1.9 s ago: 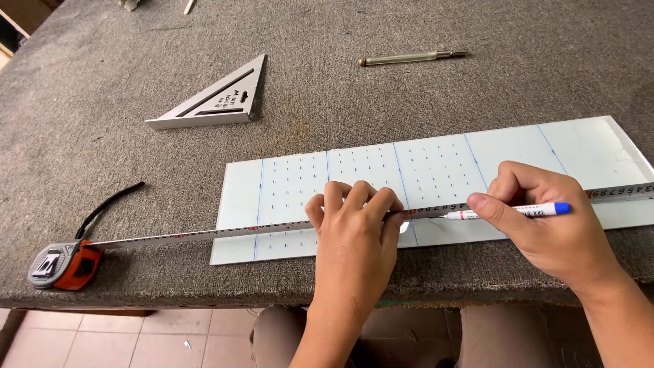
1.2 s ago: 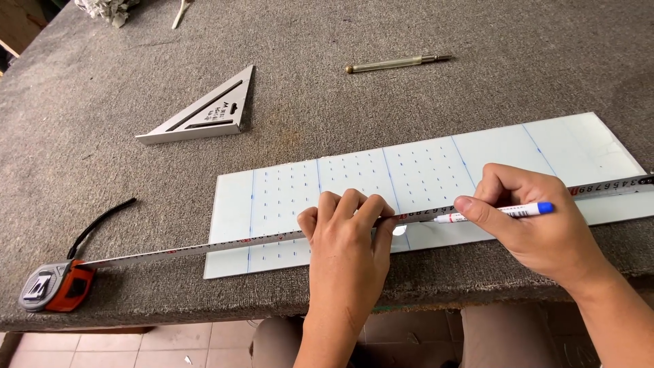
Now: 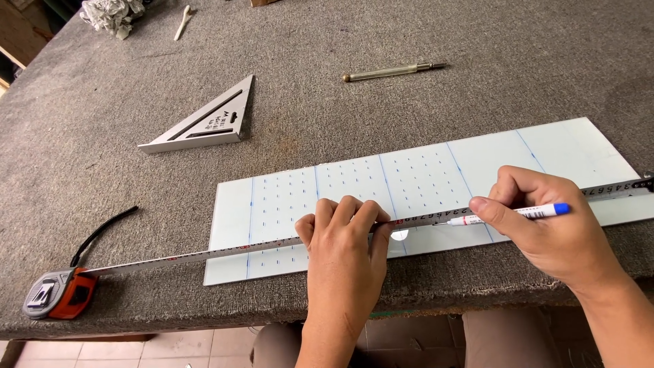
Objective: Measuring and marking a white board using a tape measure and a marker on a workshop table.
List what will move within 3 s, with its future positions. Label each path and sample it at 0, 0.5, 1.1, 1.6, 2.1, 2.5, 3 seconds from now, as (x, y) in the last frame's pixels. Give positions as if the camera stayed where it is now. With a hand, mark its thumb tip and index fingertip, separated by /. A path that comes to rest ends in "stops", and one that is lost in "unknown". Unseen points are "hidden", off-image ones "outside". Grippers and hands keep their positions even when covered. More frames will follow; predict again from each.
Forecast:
white marker with blue end: (508, 215) (507, 215) (521, 211) (527, 213) (526, 214) (527, 215) (536, 211)
right hand: (475, 202)/(517, 223) (473, 203)/(517, 222) (489, 196)/(531, 217) (495, 199)/(538, 221) (493, 198)/(536, 222) (493, 199)/(537, 222) (502, 196)/(541, 219)

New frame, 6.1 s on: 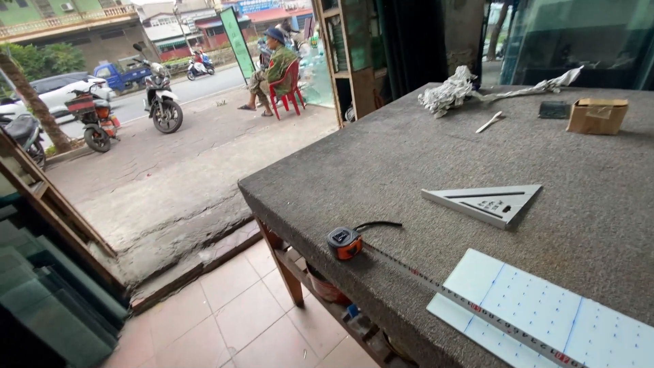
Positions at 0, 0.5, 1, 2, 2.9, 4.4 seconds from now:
orange and silver tape measure: (345, 243) (345, 243) (345, 243) (337, 249) stops

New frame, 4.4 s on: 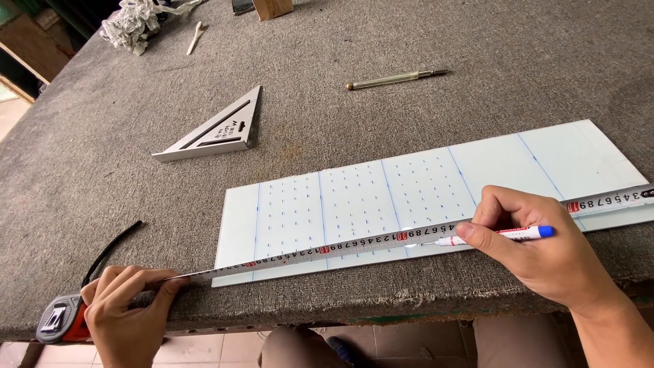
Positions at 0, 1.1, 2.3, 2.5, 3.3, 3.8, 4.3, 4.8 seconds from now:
white marker with blue end: (494, 236) (513, 233) (530, 229) (531, 229) (533, 230) (561, 227) (551, 228) (551, 228)
right hand: (459, 230)/(495, 245) (476, 225)/(514, 242) (495, 221)/(537, 237) (497, 219)/(534, 236) (496, 220)/(535, 238) (524, 216)/(562, 234) (516, 219)/(548, 236) (515, 219)/(550, 238)

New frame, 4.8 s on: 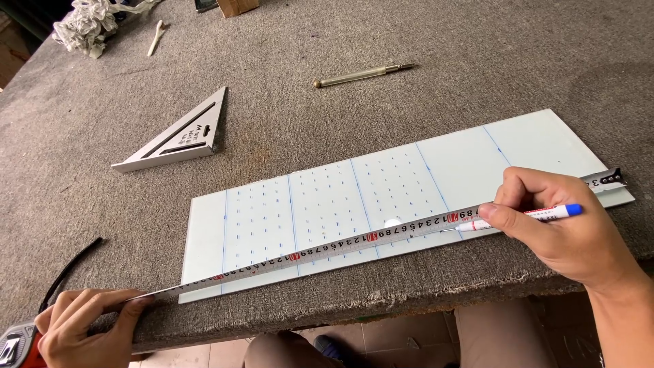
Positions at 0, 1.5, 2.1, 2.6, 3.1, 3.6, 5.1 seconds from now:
orange and silver tape measure: (18, 348) (41, 287) (49, 275) (50, 255) (56, 252) (61, 252) (62, 251)
white marker with blue end: (516, 219) hidden (553, 229) (573, 204) (500, 117) stops
left hand: (144, 287)/(139, 296) (170, 232)/(167, 238) (167, 222)/(167, 222) (170, 220)/(164, 215) (174, 217)/(167, 218) (171, 218)/(163, 220) (171, 219)/(162, 221)

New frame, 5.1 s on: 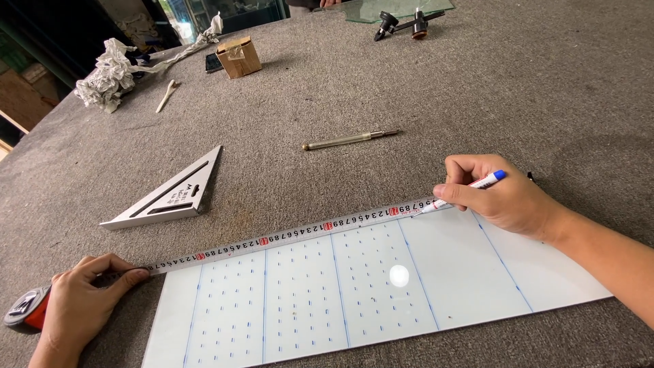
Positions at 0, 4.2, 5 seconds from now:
orange and silver tape measure: (28, 311) outside (30, 316)
white marker with blue end: (463, 193) (477, 181) (503, 182)
right hand: (435, 190)/(466, 198) (472, 160)/(496, 173) (472, 177)/(508, 185)

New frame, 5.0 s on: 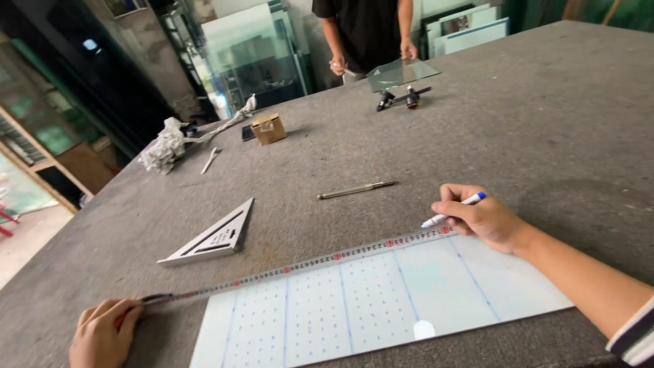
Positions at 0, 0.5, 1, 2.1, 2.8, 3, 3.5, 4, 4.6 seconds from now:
orange and silver tape measure: (120, 318) hidden hidden (136, 305) (142, 304) (146, 303) (149, 300) (162, 296) (160, 295)
white marker with blue end: (454, 211) (436, 203) (461, 197) (456, 208) (449, 213) stops
right hand: (433, 208)/(457, 213) (423, 196)/(436, 200) (441, 197)/(451, 195) (436, 207)/(456, 211) (429, 212)/(453, 216) stops

